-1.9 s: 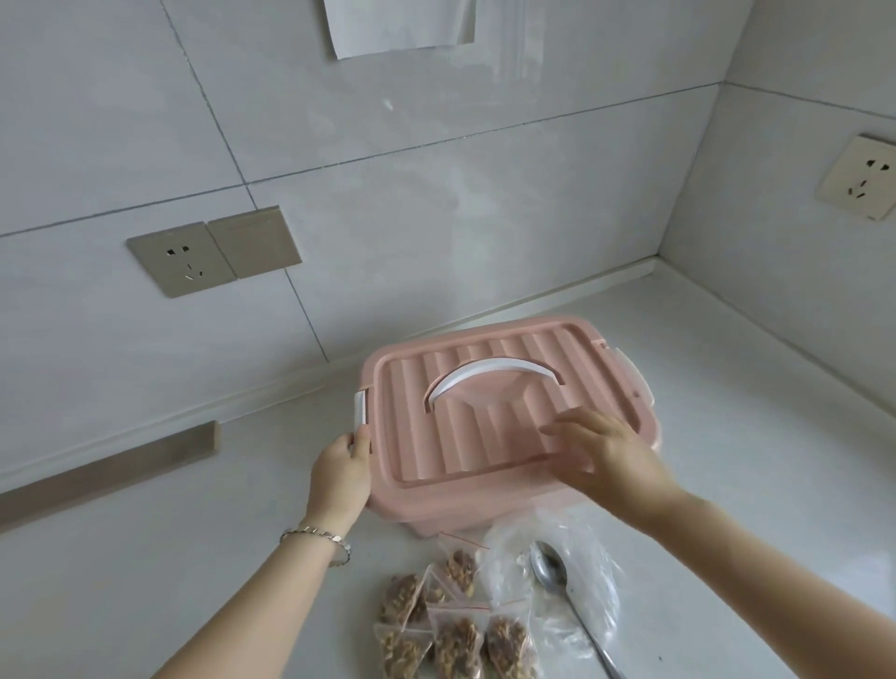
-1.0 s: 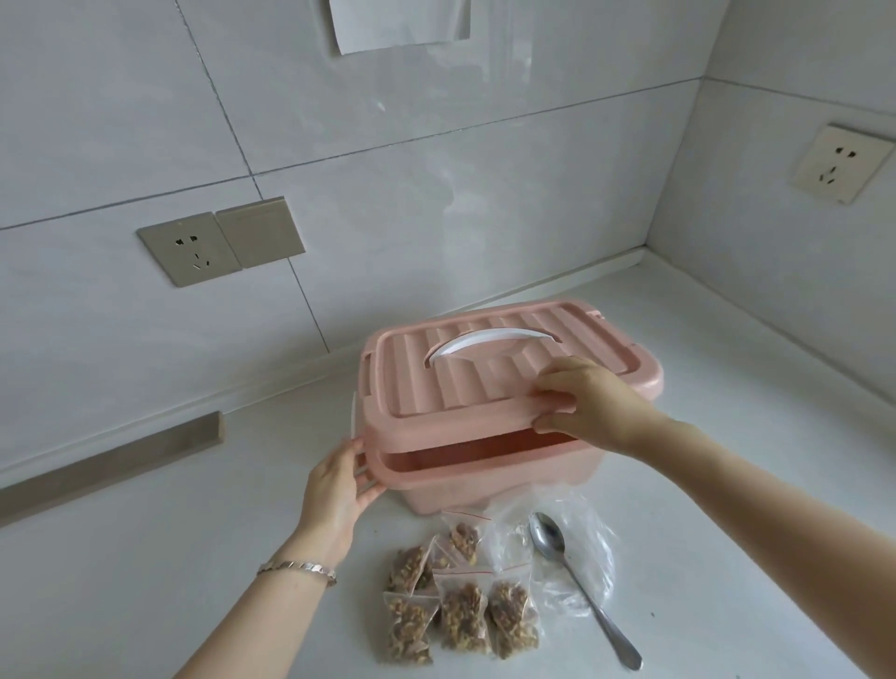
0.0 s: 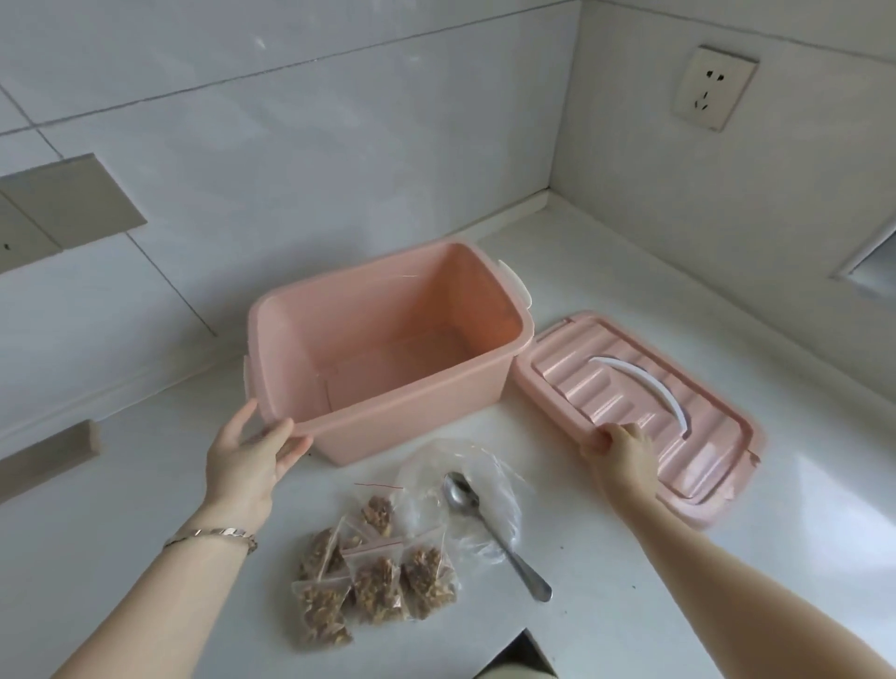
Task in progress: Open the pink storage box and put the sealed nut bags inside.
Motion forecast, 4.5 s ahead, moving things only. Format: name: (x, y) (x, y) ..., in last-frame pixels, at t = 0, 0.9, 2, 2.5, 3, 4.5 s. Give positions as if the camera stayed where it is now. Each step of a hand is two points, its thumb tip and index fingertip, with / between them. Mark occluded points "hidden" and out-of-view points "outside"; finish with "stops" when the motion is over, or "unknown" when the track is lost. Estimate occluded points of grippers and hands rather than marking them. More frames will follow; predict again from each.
small sealed nut bag: (323, 612) (329, 626) (356, 360) (350, 344) stops
small sealed nut bag: (378, 584) (384, 572) (393, 340) (388, 331) stops
small sealed nut bag: (430, 575) (430, 575) (430, 575) (430, 575) (430, 575) (402, 349)
small sealed nut bag: (351, 545) (351, 545) (351, 545) (351, 545) (353, 549) (359, 374)
left hand: (292, 421)/(261, 397) (327, 609)/(319, 602) (344, 353)/(342, 336) (338, 335)/(343, 318) (352, 568)/(334, 513) (345, 365)/(343, 357)
right hand: (594, 446)/(597, 440) (386, 547)/(389, 549) (395, 313)/(393, 314) (403, 319)/(402, 311) (407, 533)/(400, 502) (404, 332)/(403, 327)

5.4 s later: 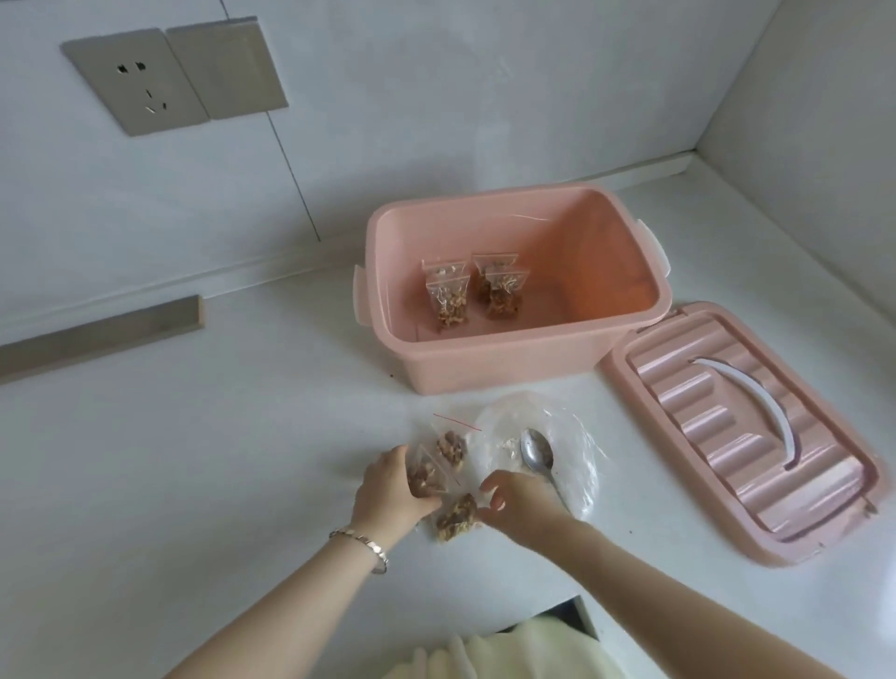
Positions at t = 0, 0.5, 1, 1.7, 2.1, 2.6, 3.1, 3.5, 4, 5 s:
small sealed nut bag: (424, 476) (357, 511) (384, 480) (467, 277) (459, 316) stops
small sealed nut bag: (456, 517) (454, 519) (501, 490) (546, 247) (503, 305) stops
small sealed nut bag: (452, 445) (452, 445) (452, 445) (452, 445) (452, 445) (452, 445) (446, 458) (462, 407) (493, 322) (497, 314)
left hand: (444, 492)/(408, 450) (390, 508)/(366, 494) (393, 473)/(383, 461) (456, 263)/(459, 260) (449, 300)/(454, 295) (408, 295)/(399, 254) (399, 323)/(371, 279) (399, 324)/(370, 281) (402, 326)/(375, 284) (404, 332)/(375, 293)
right hand: (474, 504)/(479, 486) (448, 521)/(467, 501) (495, 474)/(506, 486) (544, 240)/(555, 246) (510, 293)/(509, 296) (497, 286)/(494, 270) (466, 427)/(465, 423) (479, 390)/(476, 396) (498, 294)/(491, 300) (675, 448)/(687, 440)

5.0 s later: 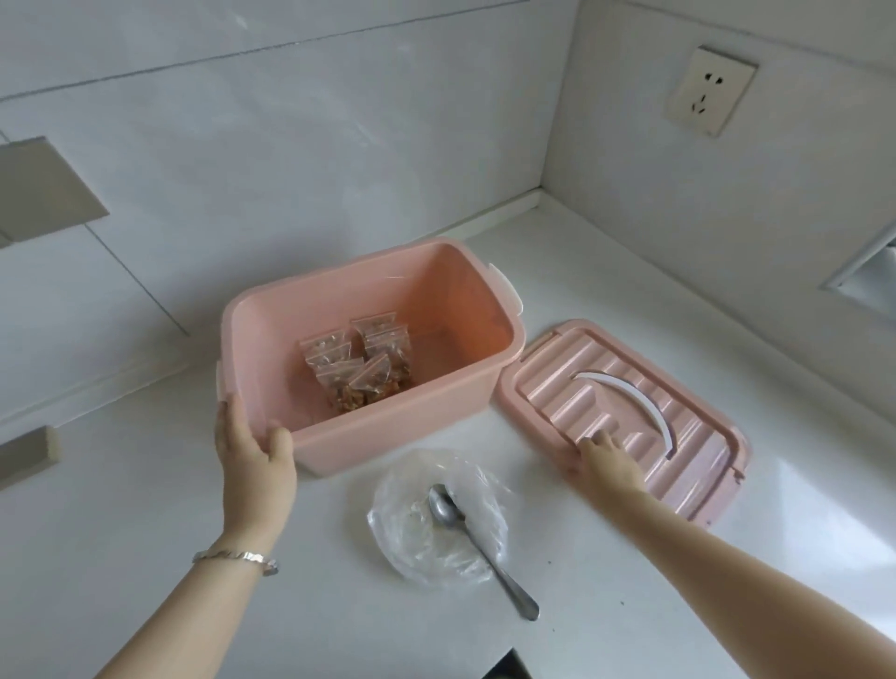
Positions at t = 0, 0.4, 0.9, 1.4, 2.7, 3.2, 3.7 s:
pink storage box: (371, 353) (371, 353) (371, 353) (371, 353) (385, 395) (359, 354) (339, 321)
pink lid with white handle: (623, 423) (637, 399) (453, 305) (379, 333) (373, 327) (348, 292) (330, 261)
left hand: (271, 424)/(233, 389) (269, 420)/(228, 387) (252, 416)/(225, 386) (248, 394)/(219, 357) (288, 401)/(263, 378) (309, 384)/(252, 345) (293, 351)/(247, 315)
right hand: (570, 464)/(581, 453) (592, 414)/(602, 423) (470, 423)/(474, 394) (444, 356)/(437, 331) (476, 327)/(485, 314) (428, 327)/(435, 299) (432, 294)/(418, 264)

